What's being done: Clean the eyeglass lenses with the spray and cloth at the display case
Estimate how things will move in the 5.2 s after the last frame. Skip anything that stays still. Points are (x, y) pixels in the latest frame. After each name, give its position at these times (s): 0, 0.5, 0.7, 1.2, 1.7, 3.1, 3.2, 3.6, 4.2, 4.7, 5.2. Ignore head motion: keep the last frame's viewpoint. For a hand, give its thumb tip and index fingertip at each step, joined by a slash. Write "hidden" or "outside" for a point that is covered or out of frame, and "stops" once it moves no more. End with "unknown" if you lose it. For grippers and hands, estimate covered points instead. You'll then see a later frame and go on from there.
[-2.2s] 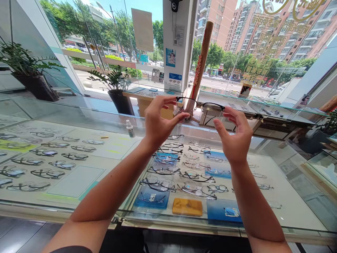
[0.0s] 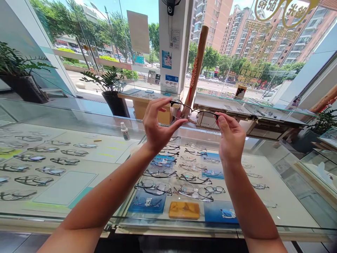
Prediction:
black half-rim eyeglasses: (195, 113) (195, 114) (195, 114) (192, 115) (195, 124) (201, 122) (199, 123) (200, 133) (200, 154) (200, 154) (199, 150)
left hand: (188, 122)/(173, 100) (187, 122)/(174, 100) (187, 122)/(174, 99) (188, 122)/(178, 100) (194, 131)/(193, 112) (193, 126)/(192, 126) (198, 131)/(196, 133) (200, 135)/(198, 136) (196, 155)/(196, 157) (195, 156)/(195, 157) (196, 151)/(196, 151)
right hand: (220, 118)/(219, 114) (219, 119)/(218, 116) (219, 118)/(217, 116) (212, 121)/(210, 118) (202, 128)/(201, 130) (202, 125)/(202, 125) (200, 127)/(199, 126) (203, 138)/(199, 136) (225, 136)/(232, 148) (222, 138)/(229, 149) (227, 135)/(234, 150)

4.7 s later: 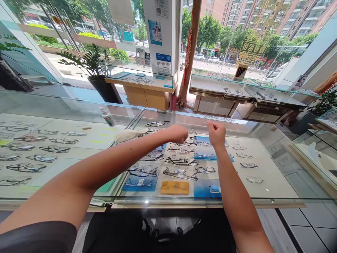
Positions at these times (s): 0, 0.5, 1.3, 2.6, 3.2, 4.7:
black half-rim eyeglasses: (187, 138) (187, 134) (168, 128) (171, 132) (170, 131) (152, 122)
left hand: (182, 141)/(183, 142) (183, 135)/(184, 136) (167, 129)/(167, 131) (169, 135)/(169, 136) (169, 134)/(170, 135) (153, 119)/(154, 122)
right hand: (208, 120)/(215, 132) (211, 117)/(219, 132) (182, 136)/(191, 144) (173, 139)/(176, 140) (196, 126)/(198, 121) (186, 132)/(188, 136)

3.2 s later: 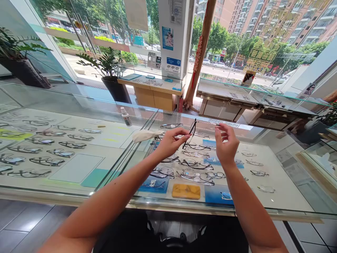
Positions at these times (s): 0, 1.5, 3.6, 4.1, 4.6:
black half-rim eyeglasses: (191, 134) (175, 124) (207, 134) stops
small spray bottle: (126, 117) (126, 117) (126, 116) (153, 117) (173, 129)
left hand: (190, 136)/(189, 137) (178, 121)/(175, 124) (133, 118)/(129, 117) (152, 106)/(158, 117) (168, 114)/(176, 133)
right hand: (217, 129)/(219, 125) (205, 135)/(205, 139) (205, 137)/(200, 137) (206, 136)/(200, 137) (206, 133)/(199, 136)

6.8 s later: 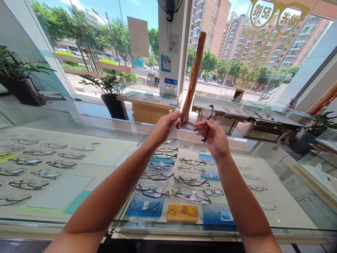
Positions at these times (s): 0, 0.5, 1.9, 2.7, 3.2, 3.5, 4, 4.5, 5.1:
black half-rim eyeglasses: (207, 123) (208, 127) (206, 139) (205, 139) (204, 140) (203, 139) (204, 126) (202, 128) (196, 131)
small spray bottle: (176, 118) hidden hidden (127, 134) stops
beige cleaning cloth: (137, 155) (137, 155) (137, 155) (138, 146) (136, 144) (141, 136) (170, 132) (178, 126) (180, 129)
right hand: (207, 122)/(201, 126) (209, 126)/(202, 129) (206, 137)/(201, 140) (205, 138)/(200, 141) (204, 138)/(199, 141) (203, 138)/(199, 142) (208, 122)/(201, 128) (203, 124)/(198, 129) (196, 129)/(190, 135)

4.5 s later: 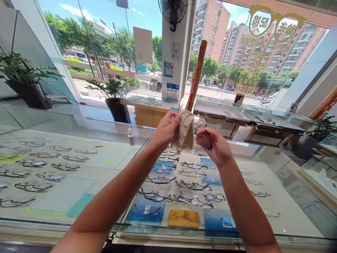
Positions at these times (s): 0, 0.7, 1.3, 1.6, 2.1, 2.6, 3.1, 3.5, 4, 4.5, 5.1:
black half-rim eyeglasses: (204, 132) (198, 134) (197, 135) (197, 135) (196, 135) (196, 136) (194, 138) (198, 137) (195, 139) stops
beige cleaning cloth: (185, 131) (186, 133) (188, 135) (187, 138) (188, 137) (186, 137) (184, 138) (187, 139) (182, 141) stops
left hand: (184, 114)/(179, 119) (188, 118)/(182, 122) (194, 128)/(194, 126) (195, 129)/(194, 132) (195, 132)/(194, 125) (197, 132)/(194, 131) (194, 124)/(191, 134) (194, 135)/(194, 133) (193, 125)/(189, 135) (194, 137)/(188, 135) (192, 138)/(189, 134)
right hand: (205, 129)/(201, 133) (199, 133)/(193, 139) (196, 135)/(192, 140) (196, 135)/(193, 141) (195, 136)/(191, 139) (194, 137)/(191, 142) (192, 140)/(189, 147) (198, 137)/(194, 143) (194, 139)/(190, 146) (193, 141)/(188, 146) (195, 139)/(193, 142)

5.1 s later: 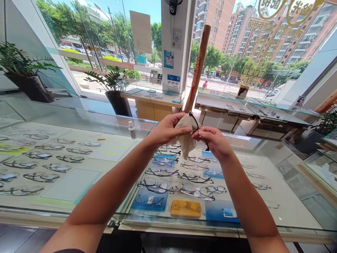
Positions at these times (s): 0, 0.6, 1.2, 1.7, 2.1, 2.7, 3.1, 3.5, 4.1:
black half-rim eyeglasses: (198, 131) (196, 130) (207, 120) (201, 122) (202, 122) (203, 122) (205, 120) stops
beige cleaning cloth: (185, 134) (183, 135) (190, 140) (188, 144) (190, 145) (191, 144) (192, 141) (193, 143) (195, 140)
left hand: (195, 130)/(192, 127) (189, 115)/(190, 124) (196, 122)/(197, 133) (199, 125)/(199, 134) (201, 127)/(200, 136) (204, 134)/(201, 133) (205, 131)/(204, 131) (205, 134)/(202, 132) (205, 134)/(204, 130)
right hand: (197, 133)/(195, 136) (197, 130)/(194, 133) (208, 121)/(206, 121) (201, 124)/(197, 123) (201, 126)/(198, 123) (202, 125)/(198, 124) (205, 123)/(201, 123) stops

